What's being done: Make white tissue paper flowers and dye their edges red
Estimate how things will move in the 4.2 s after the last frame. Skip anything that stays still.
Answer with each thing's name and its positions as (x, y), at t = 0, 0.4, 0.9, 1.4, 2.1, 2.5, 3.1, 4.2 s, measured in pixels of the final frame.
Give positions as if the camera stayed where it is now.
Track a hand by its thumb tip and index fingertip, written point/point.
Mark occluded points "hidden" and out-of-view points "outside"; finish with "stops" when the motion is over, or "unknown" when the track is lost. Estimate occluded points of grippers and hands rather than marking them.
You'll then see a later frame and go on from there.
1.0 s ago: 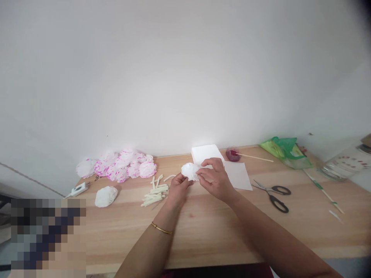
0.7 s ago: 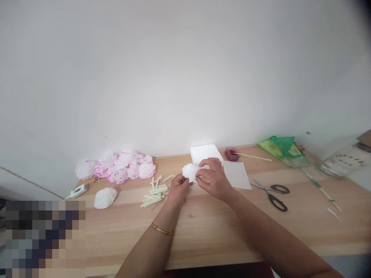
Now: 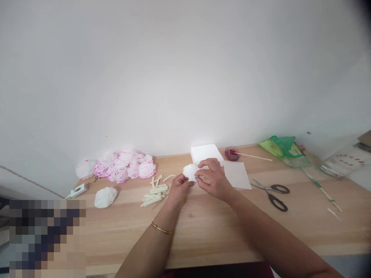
white tissue paper flower: (191, 172) (191, 172) (190, 173) (192, 176) (195, 176) (193, 174) (188, 173) (187, 188)
left hand: (195, 182)/(194, 176) (194, 181)/(193, 174) (194, 178)/(192, 171) (198, 182)/(198, 174) (191, 179)/(194, 179) (189, 178)/(191, 176) (191, 176)/(189, 169) (203, 193)/(200, 175)
right hand: (200, 177)/(196, 177) (202, 176)/(199, 175) (203, 177)/(200, 173) (201, 178)/(196, 175) (200, 177)/(199, 175) (201, 177)/(200, 178) (204, 171)/(202, 169) (194, 192)/(189, 194)

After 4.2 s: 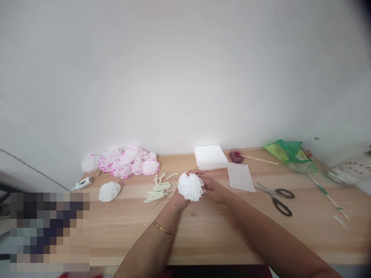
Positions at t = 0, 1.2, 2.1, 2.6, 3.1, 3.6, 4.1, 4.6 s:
white tissue paper flower: (191, 186) (201, 183) (201, 182) (202, 178) (202, 179) (203, 178) (202, 176) (203, 174)
left hand: (207, 192)/(204, 174) (179, 181)/(187, 168) (186, 179)/(188, 180) (190, 184)/(193, 180) (188, 178)/(189, 179) (190, 182)/(189, 176) (189, 179)/(189, 177) (192, 183)/(193, 182)
right hand: (198, 190)/(193, 192) (201, 186)/(200, 188) (203, 186)/(204, 195) (202, 184)/(205, 191) (203, 185)/(203, 194) (203, 186)/(201, 190) (202, 183)/(203, 188) (204, 179)/(204, 185)

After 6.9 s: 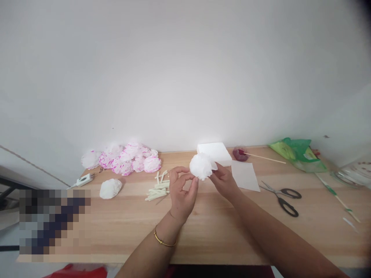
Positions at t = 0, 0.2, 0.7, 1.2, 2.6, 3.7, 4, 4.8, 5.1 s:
white tissue paper flower: (202, 167) (201, 167) (201, 167) (201, 169) (200, 171) (198, 171) (198, 170) (208, 178) (197, 187)
left hand: (195, 179)/(196, 178) (194, 179)/(196, 179) (194, 179)/(193, 178) (191, 176)/(192, 177) (194, 181)/(193, 175) (188, 175)/(188, 174) (195, 181)/(194, 177) (211, 191)/(205, 174) (209, 188)/(201, 170)
right hand: (206, 172)/(201, 167) (206, 172)/(202, 169) (206, 173)/(200, 168) (207, 173)/(201, 169) (204, 175)/(201, 176) (204, 174)/(202, 177) (204, 174)/(202, 176) (207, 179)/(197, 174) (199, 187)/(198, 190)

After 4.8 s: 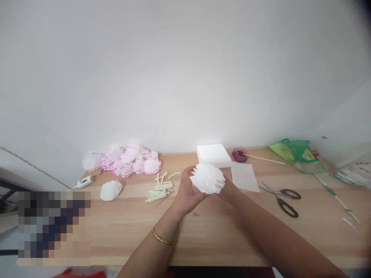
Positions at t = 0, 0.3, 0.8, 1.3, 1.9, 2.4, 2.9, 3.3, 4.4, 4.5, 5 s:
white tissue paper flower: (208, 178) (196, 188) (193, 185) (196, 184) (193, 183) (184, 177) (189, 180) stops
red-tipped wooden stick: (262, 158) (262, 158) (262, 158) (262, 158) (262, 158) (262, 158) (262, 158) (264, 155) (273, 158) (285, 154) (220, 161)
left hand: (210, 191)/(204, 175) (208, 188)/(201, 171) (207, 186)/(201, 182) (209, 187)/(204, 174) (207, 187)/(201, 177) (197, 177)/(190, 176) (203, 181)/(195, 179) (202, 180)/(196, 178) (203, 181)/(193, 179) (203, 181)/(194, 179) (200, 179)/(192, 177)
right hand: (206, 180)/(197, 175) (199, 188)/(197, 191) (199, 185)/(194, 187) (199, 185)/(197, 189) (197, 187)/(189, 187) (206, 174)/(205, 176) (259, 157)/(261, 159) (267, 152)/(260, 155) (277, 156)/(271, 158) (296, 153)/(284, 153) (234, 152)/(230, 159)

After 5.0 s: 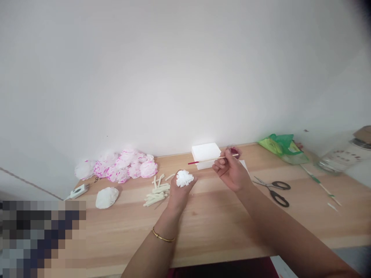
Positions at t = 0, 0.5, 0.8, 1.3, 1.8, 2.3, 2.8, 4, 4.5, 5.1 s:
red-tipped wooden stick: (213, 159) (209, 170) (209, 168) (210, 167) (209, 169) (209, 167) (211, 167) (209, 170) (216, 167) (216, 167)
right hand: (226, 150)/(222, 157) (222, 159)/(217, 167) (222, 158)/(218, 165) (223, 157)/(219, 165) (222, 160)/(217, 167) (222, 158)/(218, 165) (224, 157)/(220, 165) (225, 162)/(219, 167) (228, 161)/(222, 166) (228, 161)/(223, 165)

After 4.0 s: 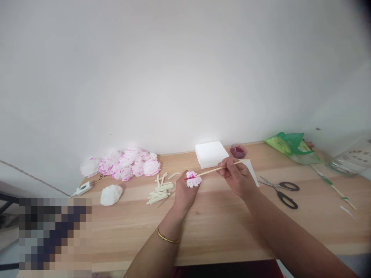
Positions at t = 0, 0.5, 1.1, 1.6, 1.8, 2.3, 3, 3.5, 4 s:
white tissue paper flower: (193, 179) (193, 179) (193, 181) (187, 180) (184, 180) (186, 179) (189, 176) stops
red-tipped wooden stick: (214, 170) (221, 167) (221, 167) (216, 167) (218, 165) (215, 168) (213, 174) (217, 169) (214, 172)

